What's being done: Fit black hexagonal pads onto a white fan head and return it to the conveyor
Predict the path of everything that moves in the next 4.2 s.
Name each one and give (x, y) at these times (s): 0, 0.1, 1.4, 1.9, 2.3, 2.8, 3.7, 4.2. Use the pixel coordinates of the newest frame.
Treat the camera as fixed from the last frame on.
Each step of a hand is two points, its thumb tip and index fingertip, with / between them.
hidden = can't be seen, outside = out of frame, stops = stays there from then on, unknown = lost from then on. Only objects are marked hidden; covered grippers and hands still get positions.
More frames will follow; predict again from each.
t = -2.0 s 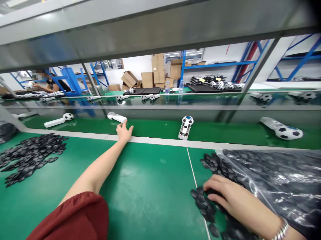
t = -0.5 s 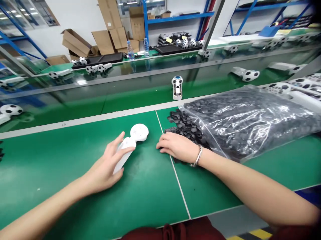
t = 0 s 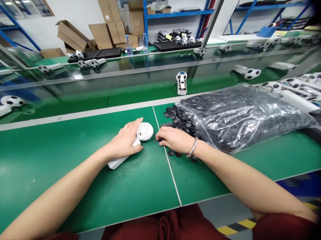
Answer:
white handheld fan: (133, 142) (134, 143) (139, 142) (139, 141) (139, 140) (139, 140) (130, 138) (132, 136)
black hexagonal pad: hidden hidden (146, 148) (145, 147) (145, 147) (144, 147) (140, 144) (140, 143)
left hand: (142, 146)/(143, 119) (141, 146)/(143, 120) (145, 150)/(148, 124) (149, 147)/(148, 127) (148, 148)/(142, 127) (152, 148)/(143, 134) (134, 141)/(145, 128) (134, 140)/(145, 129)
right hand: (160, 144)/(158, 142) (161, 144)/(160, 142) (149, 148)/(149, 148) (147, 149)/(146, 130) (147, 148)/(145, 130) (147, 148)/(145, 131) (161, 132)/(160, 132) (161, 136)/(160, 134)

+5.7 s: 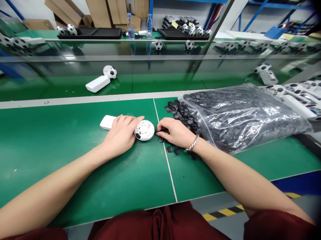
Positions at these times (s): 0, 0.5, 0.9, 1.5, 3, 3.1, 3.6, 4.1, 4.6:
white handheld fan: (130, 127) (130, 127) (131, 127) (131, 127) (140, 125) (140, 124) (140, 123) (141, 124) (138, 116)
black hexagonal pad: (157, 133) (158, 126) (154, 132) (149, 139) (136, 141) (136, 142) (137, 141) (137, 141) hidden
black hexagonal pad: hidden hidden hidden hidden (155, 135) (154, 134) (148, 141) (149, 139) (138, 130)
left hand: (133, 131)/(143, 119) (148, 142)/(149, 120) (152, 145)/(150, 122) (152, 143)/(150, 122) (142, 146)/(153, 129) (143, 147)/(153, 130) (153, 147)/(154, 130) (149, 143)/(153, 130) (143, 134)/(143, 120)
right hand: (158, 133)/(160, 132) (160, 129)/(161, 129) (157, 132)/(156, 134) (152, 138)/(152, 140) (157, 135)/(157, 136) (157, 135)/(156, 134) (153, 139)/(150, 144) (148, 140)/(154, 132) (165, 120)/(166, 121)

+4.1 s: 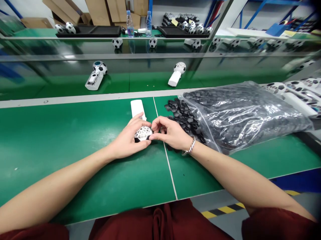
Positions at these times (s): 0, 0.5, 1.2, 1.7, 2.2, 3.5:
white handheld fan: (140, 122) (137, 114) (148, 121) (152, 123) (152, 123) (113, 74)
black hexagonal pad: (149, 137) (138, 128) (134, 135) (136, 138) (137, 139) hidden
black hexagonal pad: hidden (163, 121) (155, 129) (151, 132) (148, 136) hidden
left hand: (149, 141)/(153, 129) (143, 133)/(143, 118) (139, 139)/(147, 124) (147, 140)/(150, 125) (147, 140)/(150, 126) (122, 86)/(110, 69)
right hand: (148, 138)/(154, 130) (165, 118)/(166, 120) (155, 133)/(151, 127) (153, 133)/(150, 133) (150, 136)/(149, 136) (156, 128)/(154, 127)

